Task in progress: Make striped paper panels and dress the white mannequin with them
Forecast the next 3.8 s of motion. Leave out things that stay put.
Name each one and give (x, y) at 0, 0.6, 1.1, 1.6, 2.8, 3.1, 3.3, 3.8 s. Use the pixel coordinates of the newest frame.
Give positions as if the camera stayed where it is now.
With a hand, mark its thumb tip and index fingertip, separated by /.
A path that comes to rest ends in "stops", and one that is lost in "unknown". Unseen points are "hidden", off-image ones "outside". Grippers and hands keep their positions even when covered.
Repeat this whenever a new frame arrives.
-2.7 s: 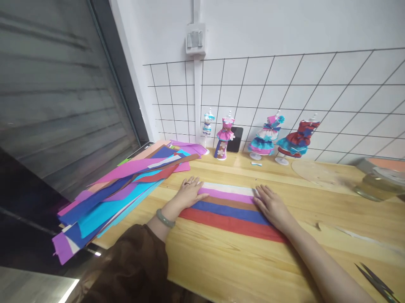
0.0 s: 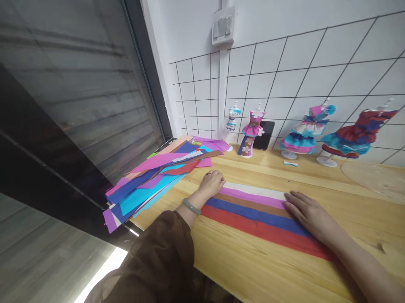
striped paper panel: (252, 215) (256, 207) (256, 204) (258, 203) (260, 201) (259, 200) stops
left hand: (224, 181)/(224, 181) (225, 177)/(226, 177) (223, 175)/(223, 175) (221, 175)/(222, 167) (217, 171)/(214, 163) stops

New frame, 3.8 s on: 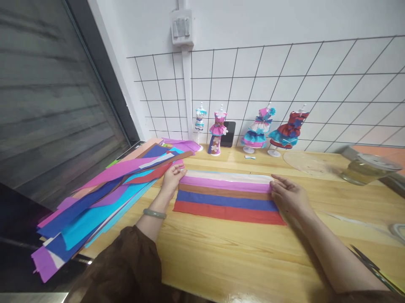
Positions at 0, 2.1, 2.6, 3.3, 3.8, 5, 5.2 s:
striped paper panel: (227, 195) (229, 215) (228, 215) (226, 211) (223, 219) (226, 202) (226, 211)
left hand: (187, 171)/(184, 165) (185, 203)/(186, 202) (194, 194)/(193, 188) (196, 194)/(194, 194) (213, 213)/(209, 211) (222, 190)/(224, 186) (220, 188)/(223, 184)
right hand: (271, 183)/(271, 176) (285, 211)/(279, 213) (256, 208)/(254, 203) (257, 206)/(255, 201) (248, 206)/(243, 195) (236, 199)/(232, 199) (235, 200)/(231, 203)

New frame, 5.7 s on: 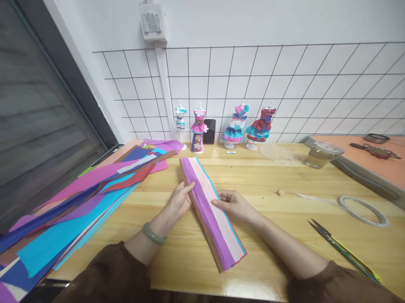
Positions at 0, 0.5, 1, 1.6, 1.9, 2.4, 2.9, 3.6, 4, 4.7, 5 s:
striped paper panel: (208, 209) (205, 208) (205, 193) (215, 194) (213, 195) (214, 195) (214, 197) (218, 197) (226, 201) (227, 201) (225, 196)
left hand: (197, 183)/(196, 178) (185, 176)/(184, 172) (176, 172)/(174, 167) (186, 187)/(187, 176) (185, 183)/(184, 181) (187, 187)/(186, 183) (189, 190)/(189, 186) (189, 189)/(188, 189) (197, 192)/(195, 194) (194, 187)/(192, 177) (195, 186)/(197, 181)
right hand: (213, 201)/(211, 204) (216, 207)/(219, 213) (228, 194)/(227, 198) (243, 188)/(238, 190) (243, 187)/(237, 188) (243, 186)/(239, 188) (238, 190)/(234, 184) (238, 189)/(234, 190) (228, 193)/(225, 189) (228, 190)/(226, 193) (230, 187)/(226, 189)

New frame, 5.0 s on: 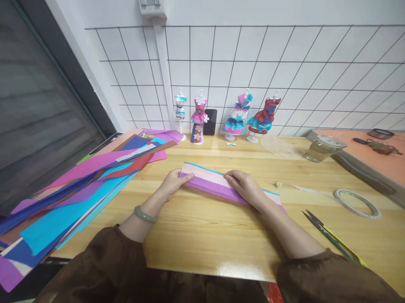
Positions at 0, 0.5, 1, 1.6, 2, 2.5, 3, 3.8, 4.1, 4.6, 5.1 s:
left hand: (193, 175)/(195, 171) (194, 178)/(191, 179) (206, 192)/(214, 187) (208, 198)/(217, 189) (208, 198)/(216, 186) (207, 198)/(213, 184) (208, 199)/(212, 183) (206, 200)/(205, 179) (207, 200)/(205, 179) (192, 199)/(185, 177) (218, 205)/(218, 186)
right hand: (228, 178)/(224, 179) (226, 178)/(224, 180) (220, 182)/(221, 182) (200, 211)/(207, 184) (214, 207)/(223, 185) (246, 203)/(260, 188) (216, 202)/(225, 183) (245, 207)/(256, 189) (246, 208)/(256, 190) (247, 208)/(255, 192) (212, 204)/(216, 184)

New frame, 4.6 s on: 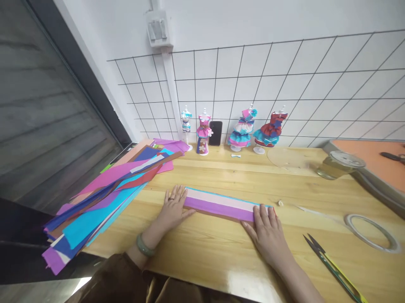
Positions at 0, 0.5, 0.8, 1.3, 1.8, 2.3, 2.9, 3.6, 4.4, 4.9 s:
left hand: (194, 212)/(189, 190) (217, 220)/(219, 201) (214, 217)/(213, 197) (200, 207)/(196, 191) (191, 199)/(183, 188) (182, 193)/(178, 186) (185, 193)/(183, 187) (186, 194)/(184, 188) (194, 191)/(188, 185) (193, 189)/(188, 180)
right hand: (245, 226)/(255, 209) (210, 220)/(216, 199) (228, 224)/(234, 202) (248, 228)/(254, 206) (251, 232)/(255, 207) (252, 232)/(254, 209) (252, 226)/(255, 209) (252, 225)/(254, 208) (250, 223)/(253, 206) (253, 221)/(253, 208)

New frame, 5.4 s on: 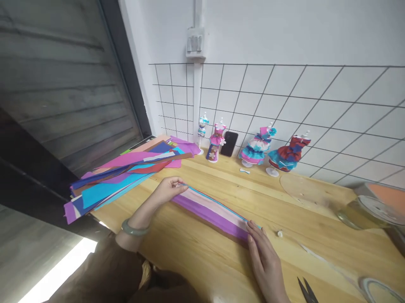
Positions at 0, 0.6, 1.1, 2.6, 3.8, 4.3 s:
striped paper panel: (212, 213) (208, 215) (228, 211) (225, 222) (201, 214) (201, 213)
left hand: (189, 187)/(186, 187) (199, 189)/(198, 189) (219, 196)/(222, 187) (200, 193)/(204, 193) (167, 183)/(164, 186) (167, 187)/(163, 193)
right hand: (250, 243)/(244, 228) (198, 198)/(195, 189) (223, 179)/(220, 185) (209, 193)/(209, 199) (216, 213)/(222, 215) (226, 219)/(221, 216)

